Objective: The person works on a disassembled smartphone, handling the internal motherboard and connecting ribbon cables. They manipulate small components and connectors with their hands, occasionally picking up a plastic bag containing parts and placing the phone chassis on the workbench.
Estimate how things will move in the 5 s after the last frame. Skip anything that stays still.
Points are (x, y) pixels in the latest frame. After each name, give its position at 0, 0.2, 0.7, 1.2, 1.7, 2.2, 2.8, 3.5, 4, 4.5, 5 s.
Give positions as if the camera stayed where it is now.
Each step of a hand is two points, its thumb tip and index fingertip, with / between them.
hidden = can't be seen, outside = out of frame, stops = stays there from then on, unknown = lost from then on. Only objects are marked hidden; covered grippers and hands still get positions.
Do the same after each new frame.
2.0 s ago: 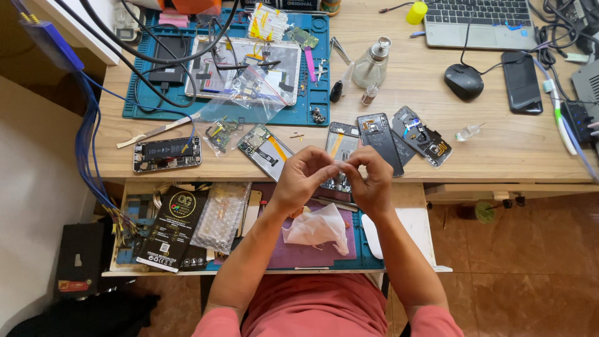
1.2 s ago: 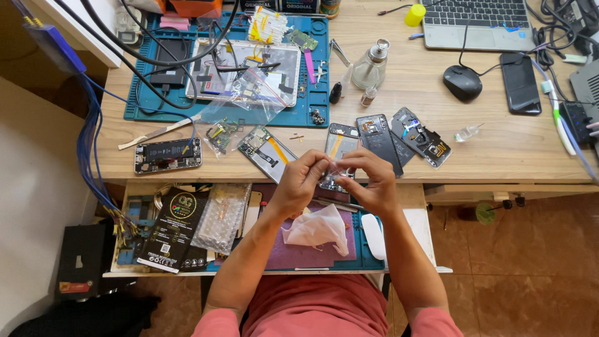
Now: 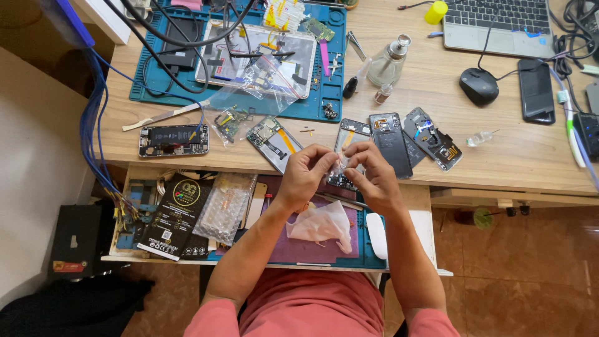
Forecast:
left hand: (334, 154)/(337, 159) (336, 156)/(340, 158) (331, 158)/(335, 150) (336, 166)/(332, 146) (334, 164)/(329, 149) (336, 165)/(331, 151) (339, 169)/(336, 154) (343, 173)/(341, 161) (341, 175)/(338, 158) (338, 172)/(338, 156) (340, 172)/(336, 163)
right hand: (347, 168)/(350, 168) (342, 172)/(346, 165) (350, 165)/(350, 163) (346, 170)/(348, 162) (355, 167)/(347, 166) (345, 174)/(345, 161) (360, 161)/(349, 165) (358, 171)/(346, 167) (347, 176)/(344, 173) (350, 171)/(347, 168) (345, 172)/(341, 166)

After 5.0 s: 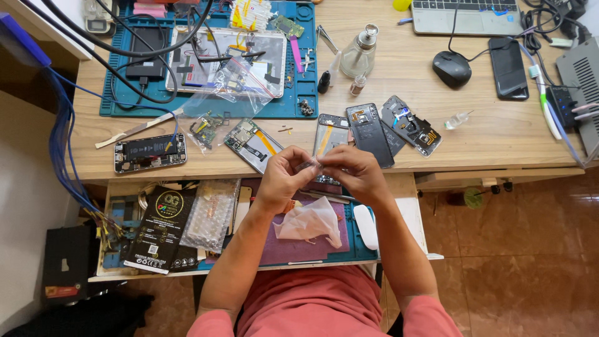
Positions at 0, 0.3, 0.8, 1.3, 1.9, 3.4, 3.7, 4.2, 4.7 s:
phone chassis with green motherboard and orange ribbon cable: (254, 146) (254, 146) (254, 146) (254, 146) (254, 146) (309, 188) (302, 199) (303, 191) (316, 193)
small clear plastic parts bag: (312, 166) (315, 166) (319, 162) (332, 155) (347, 131) stops
tiny black phone component: hidden hidden (309, 161) (318, 159) hidden (319, 177) (309, 189) (325, 164) (323, 160)
left hand: (319, 168)/(314, 160) (320, 168)/(316, 158) (319, 166)/(313, 155) (319, 162)/(319, 148) (247, 189)/(240, 180) (299, 197)/(301, 186) (297, 180)/(299, 160) (297, 168)/(301, 152) (305, 169)/(311, 154)
right hand: (323, 168)/(318, 162) (328, 169)/(323, 165) (340, 167)/(336, 163) (348, 162)/(346, 160) (370, 133)/(371, 130) (325, 178)/(321, 179) (315, 190)/(311, 190) (336, 169)/(338, 165) (320, 163)/(332, 145)

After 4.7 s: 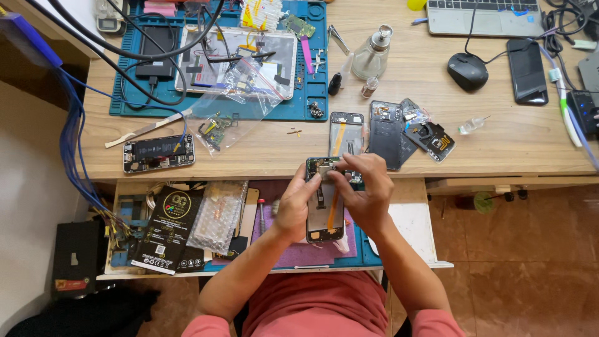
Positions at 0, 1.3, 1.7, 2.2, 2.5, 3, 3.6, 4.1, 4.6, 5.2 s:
phone chassis with green motherboard and orange ribbon cable: (325, 199) (326, 203) (328, 205) (330, 208) (329, 209) (332, 213) (330, 210) stops
left hand: (314, 175)/(321, 160) (304, 174)/(334, 160) (307, 177)/(337, 166) (310, 182)/(341, 173) (310, 178)/(342, 168) (315, 173)/(346, 167) (309, 172)/(342, 166) (304, 174)/(339, 163) stops
right hand: (330, 170)/(344, 153) (339, 167)/(337, 159) (334, 168)/(332, 165) (336, 167)/(335, 165) (345, 167)/(340, 166) (343, 174)/(341, 172) (340, 172)/(336, 169) (340, 168)/(336, 165) (336, 172)/(334, 164) (341, 167)/(333, 165)

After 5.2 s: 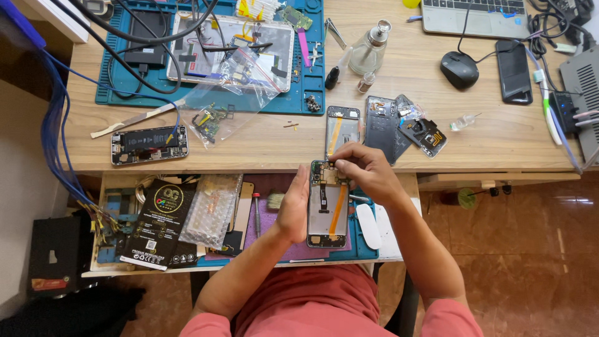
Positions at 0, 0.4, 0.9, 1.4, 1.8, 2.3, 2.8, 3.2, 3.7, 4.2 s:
phone chassis with green motherboard and orange ribbon cable: (328, 203) (324, 201) (327, 199) (325, 191) (322, 192) stops
left hand: (307, 168)/(339, 157) (310, 172)/(318, 160) (323, 168)/(324, 152) (317, 163)/(320, 148) (314, 164)/(318, 151) (319, 161)/(322, 155) (322, 162)/(321, 158) (319, 164)/(317, 161) stops
right hand: (339, 162)/(332, 160) (337, 171)/(333, 156) (333, 168)/(339, 148) (331, 162)/(325, 160) (327, 164)/(322, 162) (327, 166)/(330, 153) stops

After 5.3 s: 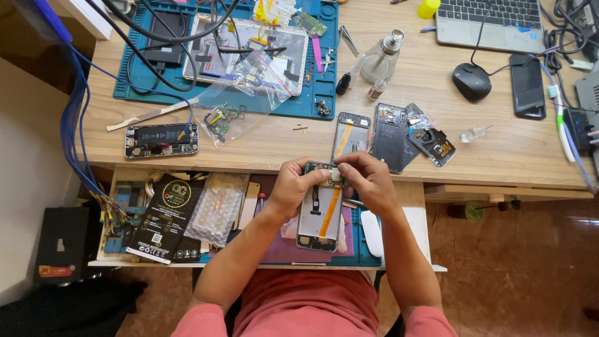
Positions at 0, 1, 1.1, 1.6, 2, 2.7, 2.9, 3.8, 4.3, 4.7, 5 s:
phone chassis with green motherboard and orange ribbon cable: (320, 206) (329, 203) (333, 202) (332, 206) (331, 210) (336, 215) (336, 216) (339, 213) (338, 204) (337, 203) (333, 204)
left hand: (329, 175)/(329, 171) (337, 169)/(335, 169) (313, 157)/(330, 165) (315, 169)/(325, 169) (311, 175)/(320, 176) (310, 179)/(319, 181) (309, 180)/(320, 182) (313, 183)/(321, 184) (322, 179)/(327, 181) (330, 181)/(330, 181) (331, 182)/(329, 180)
right hand: (343, 167)/(336, 161) (342, 167)/(339, 164) (348, 164)/(344, 162) (343, 168)/(340, 167) (339, 172)/(337, 171) (338, 176)/(336, 175) (339, 177)/(336, 176) (332, 185)/(330, 174) (337, 174)/(339, 162) stops

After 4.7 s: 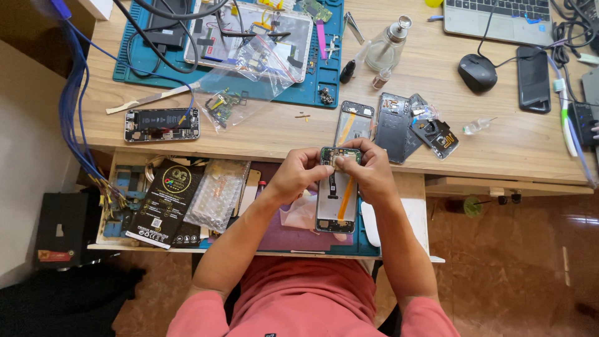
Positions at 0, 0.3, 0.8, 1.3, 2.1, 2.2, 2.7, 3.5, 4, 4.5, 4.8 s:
phone chassis with green motherboard and orange ribbon cable: (338, 190) (335, 191) (330, 186) (327, 189) (333, 162) (334, 158) (330, 160) (327, 177) (339, 174) (334, 155) (336, 158)
left hand: (332, 168)/(332, 168) (333, 169)/(331, 167) (331, 164)/(329, 162) (331, 165)/(330, 161) (327, 136)/(324, 136) (326, 133)/(323, 133) (325, 136)/(322, 139) (330, 155)/(327, 154) (311, 130)/(336, 154) (305, 128)/(343, 131) (306, 135)/(342, 132)
right hand: (338, 158)/(342, 148) (336, 158)/(338, 148) (349, 154)/(339, 140) (343, 158)/(336, 149) (351, 149)/(345, 133) (350, 146)/(346, 128) (343, 151)/(339, 132) (339, 149)/(333, 133) (357, 143)/(354, 142) (346, 149)/(357, 117) (332, 155)/(356, 115)

